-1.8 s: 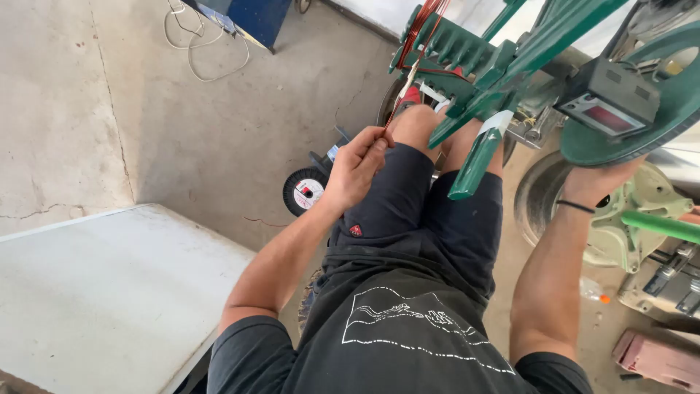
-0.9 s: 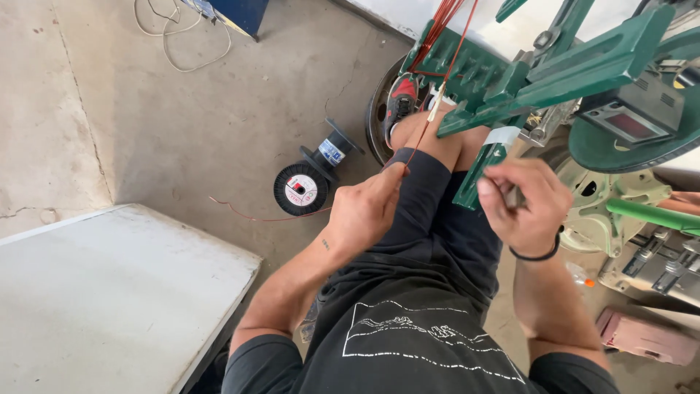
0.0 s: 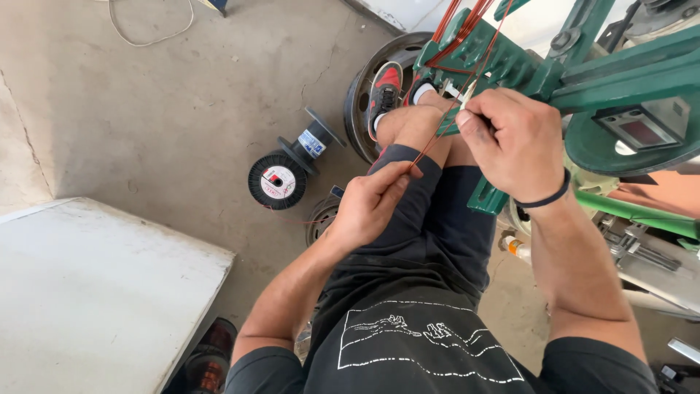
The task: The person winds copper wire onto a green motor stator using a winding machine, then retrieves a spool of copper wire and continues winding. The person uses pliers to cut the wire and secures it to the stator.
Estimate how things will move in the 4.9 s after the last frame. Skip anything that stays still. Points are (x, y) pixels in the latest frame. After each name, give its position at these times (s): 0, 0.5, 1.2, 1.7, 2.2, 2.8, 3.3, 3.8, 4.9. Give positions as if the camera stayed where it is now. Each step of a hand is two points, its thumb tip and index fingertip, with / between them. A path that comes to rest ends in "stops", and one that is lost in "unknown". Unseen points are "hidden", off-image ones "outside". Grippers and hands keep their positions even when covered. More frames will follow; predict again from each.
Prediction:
copper wire strands: (434, 140) (429, 133) (431, 132) (427, 137) (425, 131) (421, 125) (428, 123) (427, 125) (416, 123)
small white tape piece: (467, 96) (470, 99) (403, 65) (351, 39) hidden hidden hidden hidden hidden
left hand: (404, 179)/(416, 164) (393, 177)/(403, 180) (395, 180)/(405, 182) (400, 180)/(410, 184) (392, 181)/(402, 185) (383, 168)/(392, 173) (386, 175)/(397, 177) stops
right hand: (463, 112)/(467, 120) (486, 106)/(485, 109) (518, 51)/(518, 63) (461, 42)/(434, 29) (450, 116)/(459, 94) (450, 97)/(448, 91) (461, 96)/(452, 86) (465, 90)/(459, 100) (414, 127)/(409, 134)

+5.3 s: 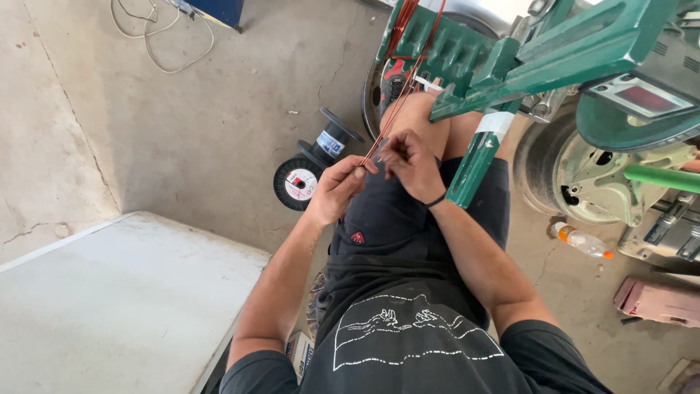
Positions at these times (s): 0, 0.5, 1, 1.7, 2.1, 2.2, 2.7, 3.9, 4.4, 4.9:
copper wire strands: (394, 114) (394, 114) (394, 110) (414, 108) (402, 114) (401, 120) (392, 136) (385, 146) (368, 184) (376, 164)
left hand: (362, 171)/(375, 172) (363, 171)/(375, 170) (362, 171)/(375, 171) (377, 176)/(388, 178) (361, 201)/(370, 204) (351, 210)/(360, 213) (315, 245)/(323, 241) (326, 234)/(338, 243) (319, 249)/(326, 261) (299, 235)/(314, 235)
right hand: (383, 151)/(388, 149) (365, 137)/(382, 146) (364, 109)/(357, 103) (427, 86)/(412, 122) (398, 134)/(393, 168) (396, 140)/(390, 173) (387, 156)/(381, 188) (368, 162)/(347, 149) (401, 122)/(394, 153) (368, 183)/(366, 212)

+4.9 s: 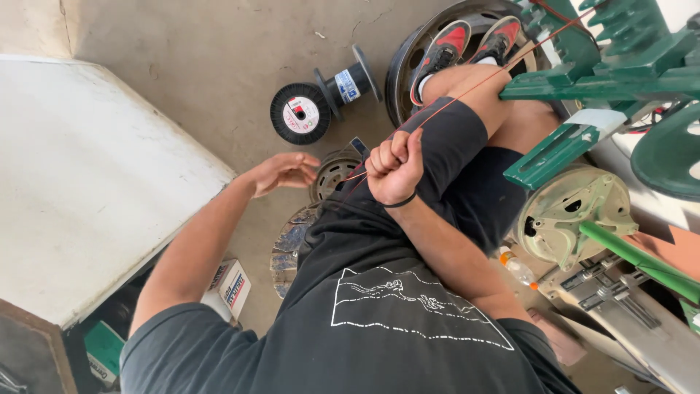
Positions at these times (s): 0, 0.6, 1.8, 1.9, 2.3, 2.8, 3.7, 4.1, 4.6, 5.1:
copper wire strands: (440, 111) hidden (427, 89) (411, 100) (435, 73) (446, 65) (508, 16) (523, 0) (516, 7) outside
green coil winding frame: (629, 63) (629, 63) (629, 63) (629, 63) (629, 63) (629, 63) (629, 63) (629, 63) (654, 57) outside
left hand: (311, 155)/(321, 162) (557, 51)/(571, 60) (349, 139)/(353, 148) (342, 145)/(346, 155) (326, 155)/(332, 158) (323, 111)/(329, 100) (500, 45)/(502, 63) (485, 33)/(491, 49) (471, 46)/(479, 59) (511, 41)/(519, 61)
right hand: (421, 127)/(404, 157) (375, 155)/(375, 169) (503, 35)/(468, 52) (475, 55)/(444, 72) (425, 91)/(405, 104) (412, 98)/(393, 114) (412, 117)/(411, 128) (521, 137)/(525, 132) (508, 79)/(522, 80) (529, 108)/(536, 95)

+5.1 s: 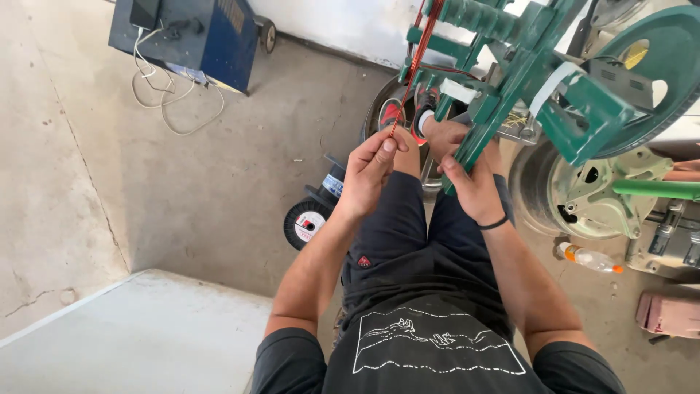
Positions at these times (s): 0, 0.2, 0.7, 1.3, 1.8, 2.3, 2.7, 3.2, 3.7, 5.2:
copper wire strands: (408, 90) (408, 92) (407, 111) (412, 102) (411, 94) (394, 90) (382, 122) (397, 134) (403, 156) (429, 111)
green coil winding frame: (514, 63) (518, 64) (525, 51) (524, 49) (522, 60) (516, 57) (520, 46) stops
left hand: (391, 141)/(405, 147) (388, 150)/(403, 157) (393, 170)/(410, 174) (397, 168)/(413, 170) (398, 155)/(413, 158) (381, 170)/(396, 169) (366, 217)/(379, 219) (374, 241)/(385, 245) (361, 247)/(369, 261) (374, 96)/(367, 111)
right hand: (447, 159)/(449, 146) (469, 152)/(456, 129) (476, 152)/(464, 131) (500, 145)/(484, 110) (519, 125)/(501, 92) (505, 141)/(506, 95) (392, 185)/(379, 177) (381, 193)/(390, 206) (403, 205)/(404, 223) (391, 190)/(397, 206)

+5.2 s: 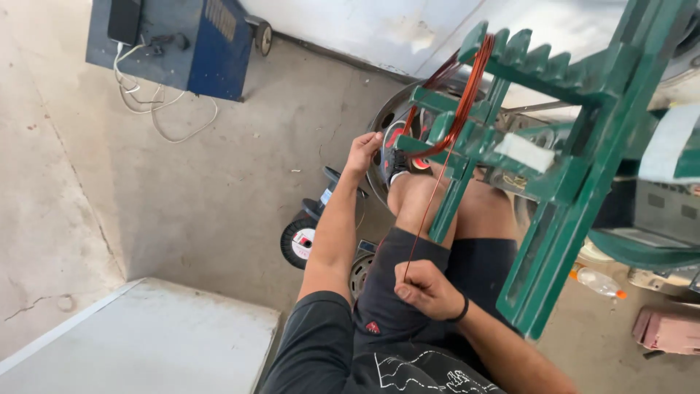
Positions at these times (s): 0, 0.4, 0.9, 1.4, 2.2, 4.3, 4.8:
copper wire strands: (443, 170) (457, 199) (435, 173) (420, 144) (411, 212) hidden hidden
left hand: (381, 133)/(372, 148) (393, 104)/(386, 118) (363, 146)/(350, 119) (335, 226)/(332, 209) (345, 244)/(342, 226) outside outside
right hand: (399, 286)/(405, 296) (392, 267)/(400, 279) (387, 232)/(390, 243) (380, 240)/(383, 237) (418, 268)/(403, 231) (481, 384)/(469, 375) outside

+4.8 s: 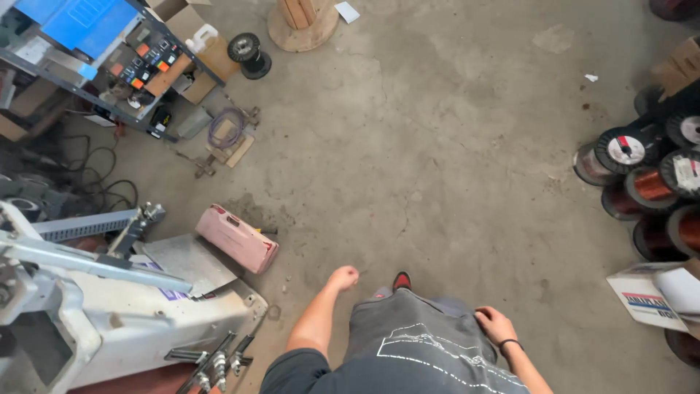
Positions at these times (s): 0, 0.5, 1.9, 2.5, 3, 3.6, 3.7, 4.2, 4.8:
left hand: (360, 276)/(362, 281) (413, 152)/(417, 152) (403, 57)/(405, 60) (424, 45)/(427, 49) (447, 45)/(447, 51) (476, 31)/(476, 37) (470, 38)/(470, 45) (474, 48)/(473, 55) (524, 92)/(518, 97)
right hand: (479, 314)/(476, 312) (493, 228)/(491, 230) (500, 37)/(498, 45) (512, 47)/(510, 56) (530, 78)/(528, 86) (522, 106)/(520, 114) (527, 105)/(525, 112) (560, 128)/(556, 136) (632, 155)/(628, 158)

